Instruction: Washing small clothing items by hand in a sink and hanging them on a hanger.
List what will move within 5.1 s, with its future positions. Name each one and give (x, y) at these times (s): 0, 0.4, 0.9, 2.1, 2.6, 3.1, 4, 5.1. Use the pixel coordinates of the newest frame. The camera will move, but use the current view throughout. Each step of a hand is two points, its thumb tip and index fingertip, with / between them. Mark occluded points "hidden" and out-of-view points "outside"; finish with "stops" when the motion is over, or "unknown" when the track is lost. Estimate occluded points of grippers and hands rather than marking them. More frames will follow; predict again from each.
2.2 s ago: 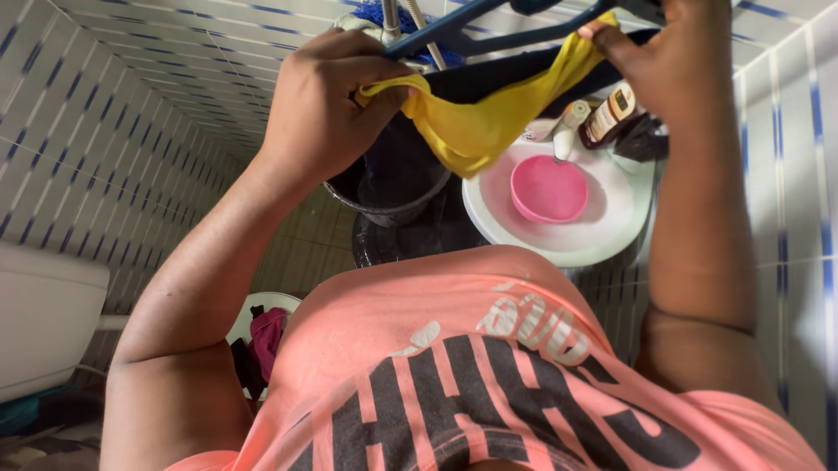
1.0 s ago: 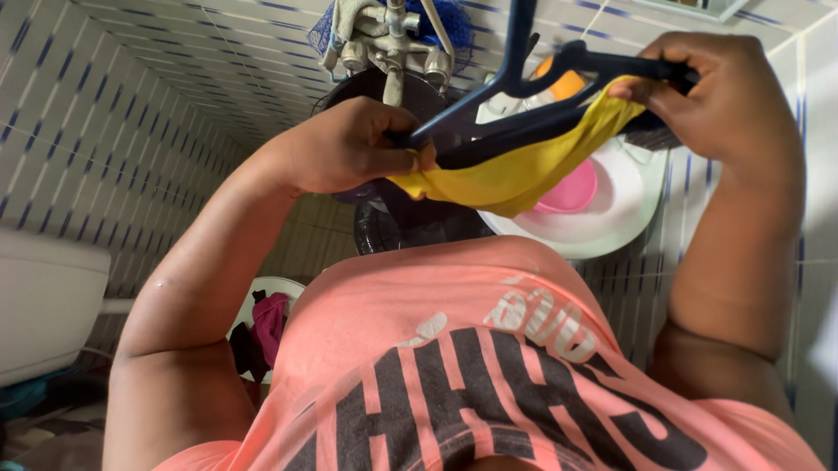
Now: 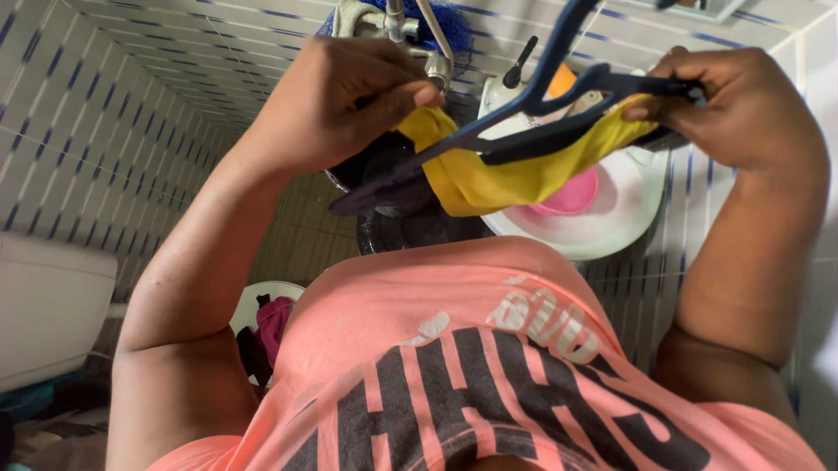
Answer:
dark blue plastic hanger: (537, 105) (558, 89) (552, 72) (558, 23) (540, 39) (539, 44) (533, 66) (540, 62)
yellow underwear: (511, 181) (493, 153) (492, 150) (508, 103) (486, 108) (465, 102) (467, 151) (476, 139)
navy underwear: (537, 141) (602, 175) (569, 175) (567, 148) (551, 150) (555, 150) (518, 176) (524, 141)
left hand: (428, 97)/(426, 102) (353, 77)/(359, 52) (369, 41)/(357, 15) (427, 86)/(427, 88) (409, 62)/(411, 65) (384, 59)/(375, 64) (426, 156)/(394, 127) (436, 159)/(407, 134)
right hand: (637, 114)/(651, 110) (655, 102)/(668, 85) (642, 90)/(659, 82) (641, 81)/(659, 82) (620, 99)/(644, 96) (609, 102)/(627, 99) (622, 98)/(678, 69) (597, 91)/(598, 94)

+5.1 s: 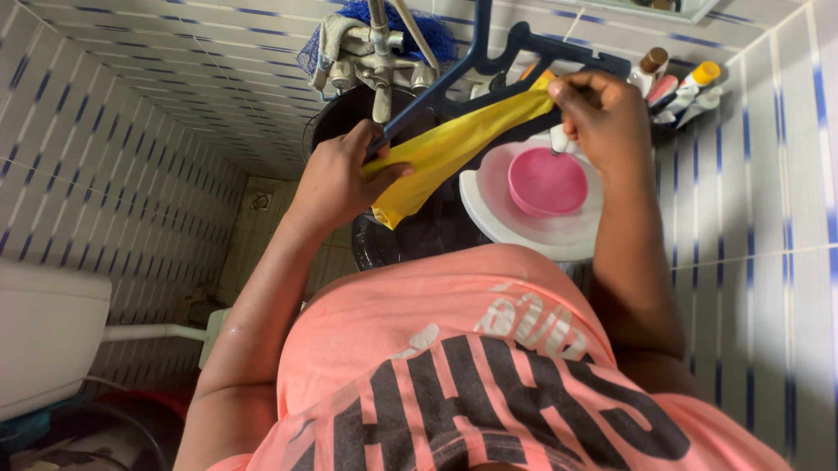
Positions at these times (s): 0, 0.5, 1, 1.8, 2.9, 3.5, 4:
dark blue plastic hanger: (495, 68) (502, 69) (502, 64) (506, 89) (417, 37) (357, 54) (326, 76)
yellow underwear: (445, 148) (448, 150) (448, 149) (446, 163) (441, 98) (395, 120) (322, 171)
navy underwear: (491, 144) (485, 156) (498, 162) (498, 174) (535, 84) (503, 90) (414, 168)
left hand: (408, 172)/(376, 151) (412, 173)/(380, 154) (410, 170)/(377, 153) (407, 180)/(375, 160) (393, 120)/(348, 104) (343, 145)/(290, 137) (261, 199)/(210, 189)
right hand: (555, 87)/(556, 89) (552, 80)/(559, 90) (577, 75)/(574, 73) (549, 131)/(550, 114) (469, 191)/(458, 165) (496, 175)/(482, 171) (457, 60)/(467, 44)

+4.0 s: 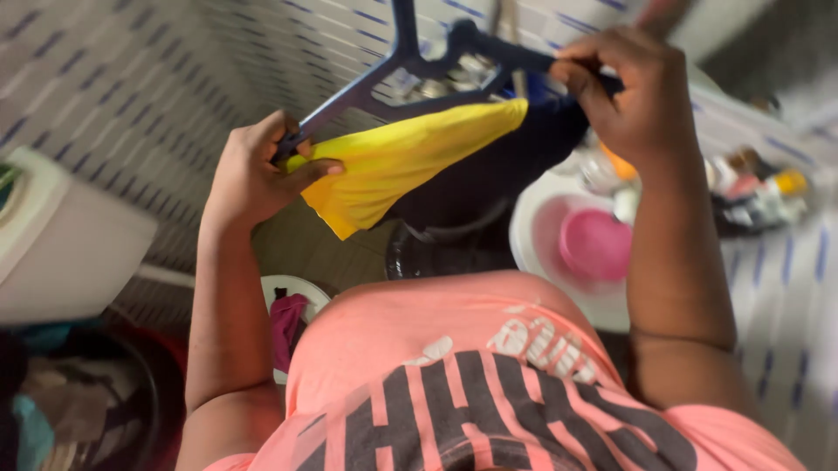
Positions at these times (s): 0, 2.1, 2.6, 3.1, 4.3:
left hand: (339, 171)/(296, 152) (182, 198)/(187, 194) (187, 202)/(191, 197) (190, 181)/(195, 175) (399, 152)/(400, 147)

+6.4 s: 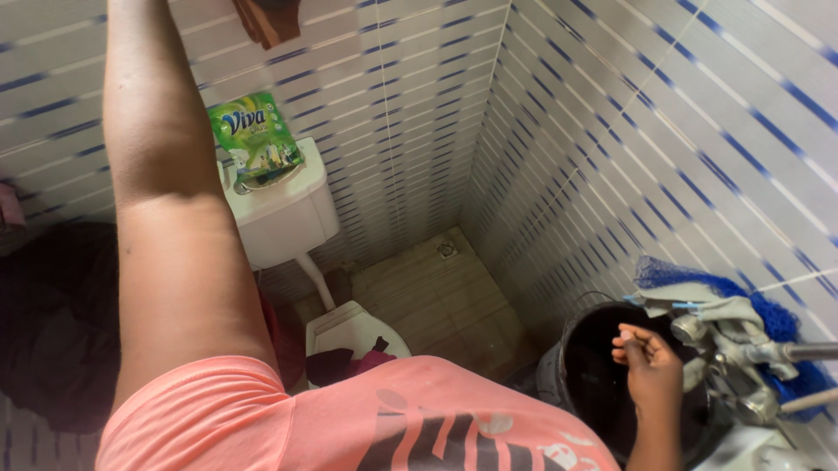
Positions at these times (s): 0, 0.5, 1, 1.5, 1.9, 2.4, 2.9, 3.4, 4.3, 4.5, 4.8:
blue plastic hanger: hidden hidden hidden (691, 254) (763, 310) outside (825, 325) (834, 334) outside outside outside
dark brown underwear: outside outside (424, 124) (628, 323) (695, 379) (748, 355) (722, 341) (722, 346) (699, 379) (686, 384) (727, 354)
rust orange underwear: (268, 22) (268, 22) (408, 188) outside outside outside outside outside outside outside outside
right hand: (627, 334)/(624, 328) (634, 343)/(631, 335) (680, 353)/(678, 346) outside outside outside outside outside outside outside outside

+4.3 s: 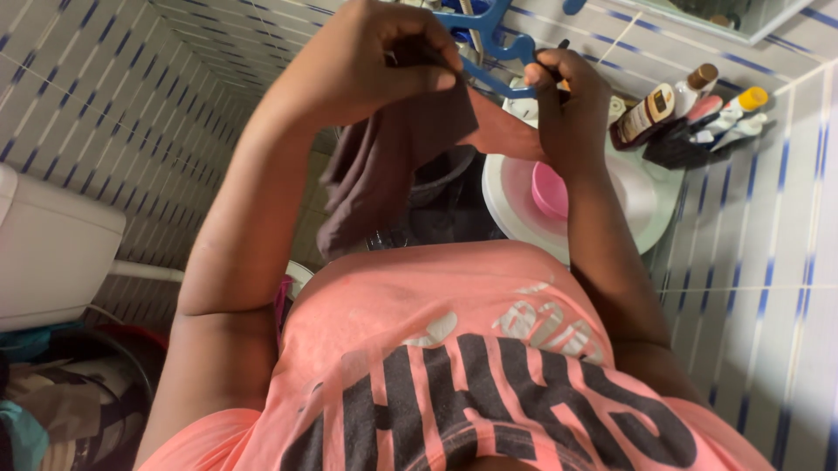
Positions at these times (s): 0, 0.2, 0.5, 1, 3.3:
blue plastic hanger: (491, 46) (490, 51) (493, 51) (499, 60) (509, 50)
dark brown underwear: (386, 150) (407, 162) (423, 116) (433, 155) hidden
rust orange underwear: (500, 131) (489, 128) (498, 128) (517, 140) (508, 122)
left hand: (448, 87)/(451, 66) (444, 76)/(449, 54) (438, 64)/(450, 47) (450, 94)/(448, 61) (464, 77)/(437, 34)
right hand: (528, 67)/(537, 64) (529, 71)/(539, 65) (536, 73)/(547, 75) (561, 62)/(573, 55) unknown

